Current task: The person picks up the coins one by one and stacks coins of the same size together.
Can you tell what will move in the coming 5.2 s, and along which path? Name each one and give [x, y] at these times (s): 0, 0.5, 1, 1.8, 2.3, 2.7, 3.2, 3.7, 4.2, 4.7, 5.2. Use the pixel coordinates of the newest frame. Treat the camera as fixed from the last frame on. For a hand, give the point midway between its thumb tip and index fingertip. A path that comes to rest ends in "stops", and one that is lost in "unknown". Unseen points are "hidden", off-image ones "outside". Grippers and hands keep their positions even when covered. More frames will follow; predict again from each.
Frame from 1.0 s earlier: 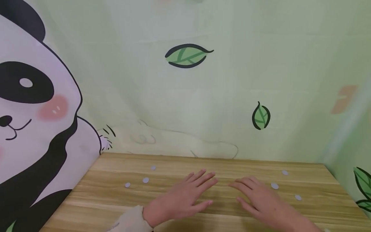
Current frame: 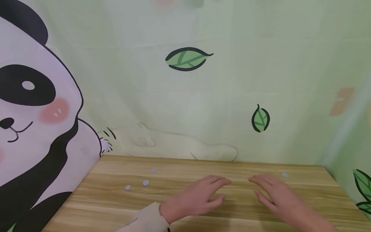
left hand: [224, 183] [226, 182] [229, 179] [240, 178] unknown
right hand: [243, 180] [250, 181] [253, 180] [257, 182] [260, 182] [262, 183] [259, 185] [261, 183] [266, 184] [270, 186] [270, 186]

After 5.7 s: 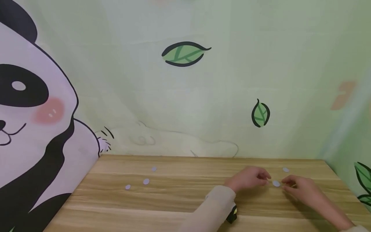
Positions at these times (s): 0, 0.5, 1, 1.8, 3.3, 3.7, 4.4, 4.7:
large silver coin: [276, 184] [276, 184] [275, 184] [275, 185] [273, 185] [273, 186] [268, 186] [264, 185]
right hand: [272, 178] [271, 179] [268, 179] [267, 179] [265, 179] [265, 179] [260, 180] [256, 181]

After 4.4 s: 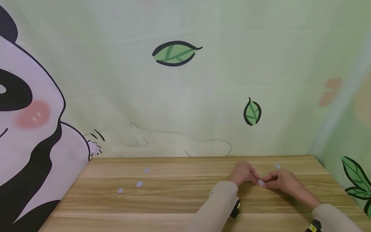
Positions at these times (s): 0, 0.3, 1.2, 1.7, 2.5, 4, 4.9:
large silver coin: [261, 183] [257, 183] [254, 184] [248, 184] [240, 184] [232, 186] [222, 188]
left hand: [252, 176] [248, 176] [245, 178] [239, 177] [233, 178] [224, 180] [216, 181]
right hand: [253, 178] [249, 178] [246, 178] [240, 178] [233, 178] [226, 180] [217, 181]

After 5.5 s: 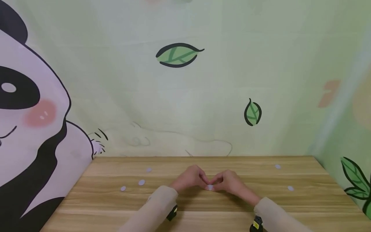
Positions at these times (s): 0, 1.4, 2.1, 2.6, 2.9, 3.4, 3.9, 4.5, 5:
left hand: [205, 181] [201, 181] [201, 181] [201, 181] [201, 180] [196, 178] [175, 176] [143, 176] [140, 178]

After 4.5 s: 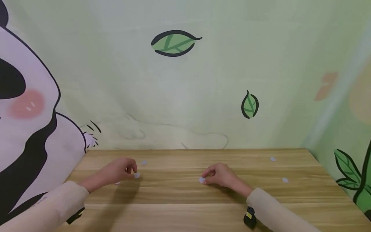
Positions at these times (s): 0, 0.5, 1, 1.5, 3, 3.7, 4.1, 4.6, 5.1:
large silver coin: [137, 175] [137, 175] [136, 175] [137, 176] [139, 177] [140, 177] [140, 177] [139, 177] [146, 175]
left hand: [138, 170] [135, 172] [138, 172] [139, 172] [142, 174] [143, 173] [142, 173] [142, 173] [149, 171]

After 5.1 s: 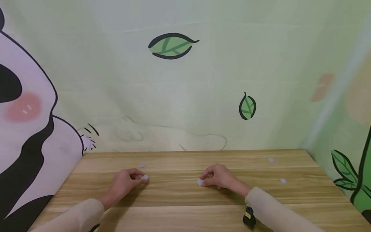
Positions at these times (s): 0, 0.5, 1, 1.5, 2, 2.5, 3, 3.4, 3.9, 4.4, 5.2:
large silver coin: [144, 177] [157, 174] [162, 174] [162, 174] [155, 178] [154, 178] [154, 178] [154, 178] [152, 175] [155, 173] [160, 170]
left hand: [147, 173] [157, 169] [161, 171] [162, 171] [155, 174] [155, 173] [156, 174] [156, 174] [154, 171] [156, 169] [162, 166]

